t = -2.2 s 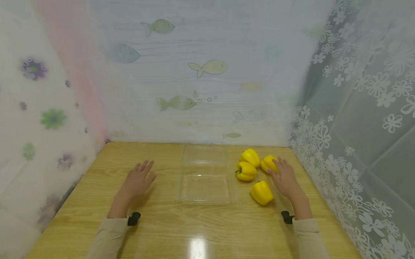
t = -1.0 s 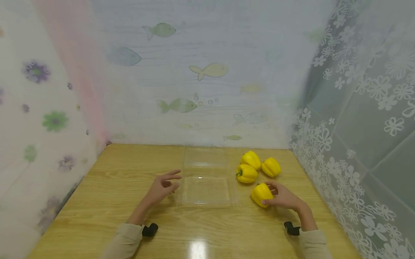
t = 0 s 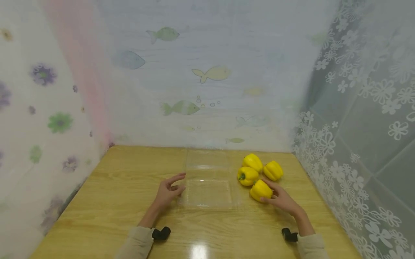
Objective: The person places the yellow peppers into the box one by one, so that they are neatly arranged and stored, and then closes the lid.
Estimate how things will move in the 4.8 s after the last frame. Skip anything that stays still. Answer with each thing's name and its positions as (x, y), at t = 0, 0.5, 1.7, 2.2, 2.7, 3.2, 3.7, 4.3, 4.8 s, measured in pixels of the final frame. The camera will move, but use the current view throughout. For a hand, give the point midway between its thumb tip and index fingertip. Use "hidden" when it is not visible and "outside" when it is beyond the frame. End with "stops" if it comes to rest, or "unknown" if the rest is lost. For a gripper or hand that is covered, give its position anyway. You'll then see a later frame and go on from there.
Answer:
yellow bell pepper: (261, 191) (260, 192) (258, 188) (256, 183) (251, 179) (237, 179) (227, 177) (220, 178) (216, 178)
right hand: (260, 188) (258, 189) (256, 185) (255, 180) (248, 177) (237, 178) (226, 176) (219, 177) (215, 177)

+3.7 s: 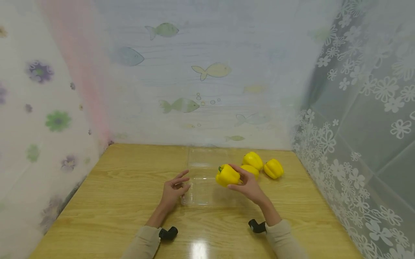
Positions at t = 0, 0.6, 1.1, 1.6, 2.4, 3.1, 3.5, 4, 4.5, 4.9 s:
yellow bell pepper: (228, 176) (221, 177) (216, 177) (212, 177) (207, 177) (200, 181) (200, 182) (201, 180) stops
right hand: (227, 175) (220, 175) (215, 175) (211, 175) (205, 175) (199, 178) (199, 179) (200, 177) stops

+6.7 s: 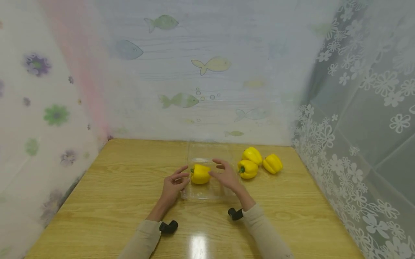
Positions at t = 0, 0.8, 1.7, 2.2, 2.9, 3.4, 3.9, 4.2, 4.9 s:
right hand: (209, 165) (249, 161) (246, 166) (247, 169) (248, 168) (250, 165) (250, 161) (249, 161) (244, 164)

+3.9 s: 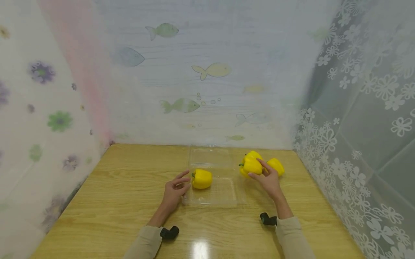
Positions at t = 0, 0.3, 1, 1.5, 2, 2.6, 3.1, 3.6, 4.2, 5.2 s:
yellow bell pepper: (251, 168) (250, 168) (245, 169) (242, 171) (238, 171) (229, 173) (225, 174) (223, 176) (221, 178) (221, 178)
right hand: (251, 165) (250, 165) (245, 168) (242, 169) (238, 170) (229, 172) (224, 172) (222, 173) stops

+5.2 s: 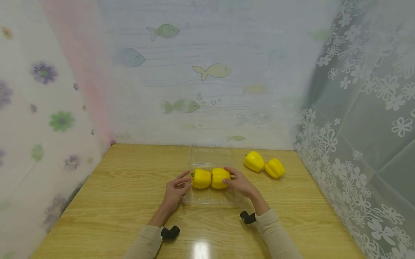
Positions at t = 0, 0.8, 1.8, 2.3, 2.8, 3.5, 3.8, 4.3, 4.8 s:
right hand: (222, 174) (224, 173) (251, 163) (270, 156) (277, 161) (273, 166) (274, 167) (275, 167) (273, 164)

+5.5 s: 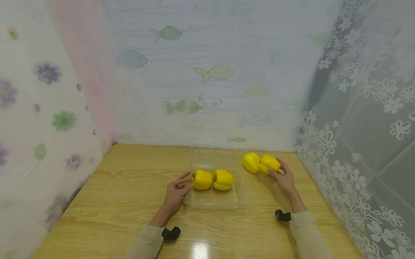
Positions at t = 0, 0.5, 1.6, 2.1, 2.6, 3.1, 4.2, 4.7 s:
yellow bell pepper: (270, 164) (264, 162) (247, 169) (238, 173) (226, 178) (215, 185) (206, 193) (206, 192)
right hand: (270, 163) (265, 161) (248, 167) (238, 172) (227, 178) (215, 183) (206, 190) (207, 190)

